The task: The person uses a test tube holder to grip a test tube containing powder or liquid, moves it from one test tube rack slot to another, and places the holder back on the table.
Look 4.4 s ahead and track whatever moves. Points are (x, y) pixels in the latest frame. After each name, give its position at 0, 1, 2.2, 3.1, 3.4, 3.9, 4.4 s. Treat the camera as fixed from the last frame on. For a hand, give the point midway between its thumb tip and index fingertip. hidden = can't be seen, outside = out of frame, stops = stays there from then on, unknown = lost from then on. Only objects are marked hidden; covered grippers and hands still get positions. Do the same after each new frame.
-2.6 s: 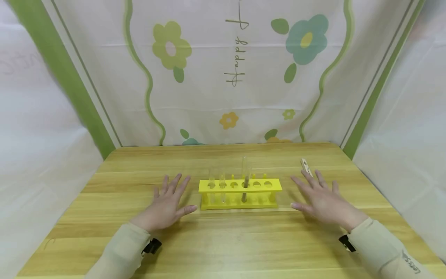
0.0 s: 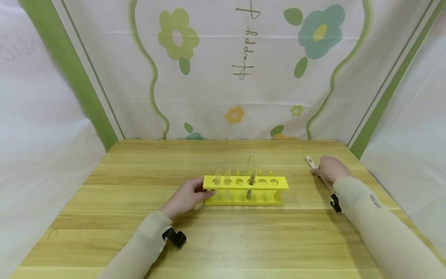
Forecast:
wooden test tube holder: (318, 173) (320, 174) (310, 154) (291, 163) (286, 162) (283, 164) (280, 169)
right hand: (318, 176) (319, 174) (306, 153) (286, 163) (280, 164) (277, 165) (275, 170)

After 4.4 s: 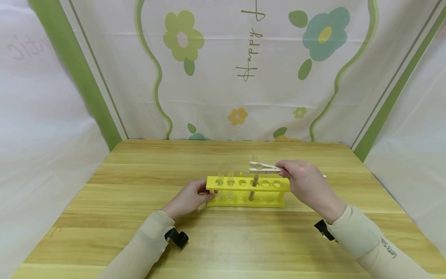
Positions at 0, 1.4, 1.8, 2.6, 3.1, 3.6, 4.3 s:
wooden test tube holder: (284, 170) (279, 182) (280, 182) (288, 163) (287, 157) (281, 160) (274, 164)
glass test tube with dark powder: (256, 179) (256, 179) (257, 179) (261, 162) (259, 155) (254, 159) (247, 163)
right hand: (279, 171) (273, 183) (275, 183) (282, 163) (281, 157) (275, 160) (267, 166)

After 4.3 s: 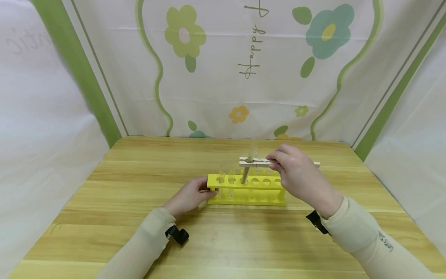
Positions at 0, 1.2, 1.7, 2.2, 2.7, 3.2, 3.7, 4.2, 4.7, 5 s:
wooden test tube holder: (276, 163) (269, 172) (269, 175) (267, 176) (268, 176) (272, 169) (280, 155) (294, 141) (308, 141) (316, 143)
glass test tube with dark powder: (249, 161) (246, 171) (245, 174) stops
right hand: (270, 164) (264, 174) (264, 177) (262, 177) (262, 175) (266, 169) (274, 154) (289, 141) (301, 141) (309, 144)

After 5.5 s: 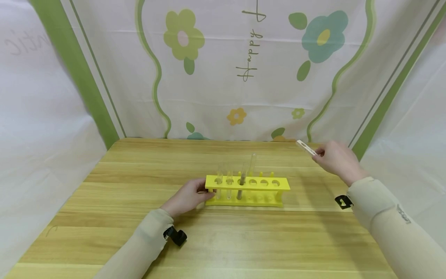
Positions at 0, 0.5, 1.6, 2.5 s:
wooden test tube holder: (319, 157) (326, 171) (324, 175) (324, 175)
right hand: (315, 158) (324, 174) stops

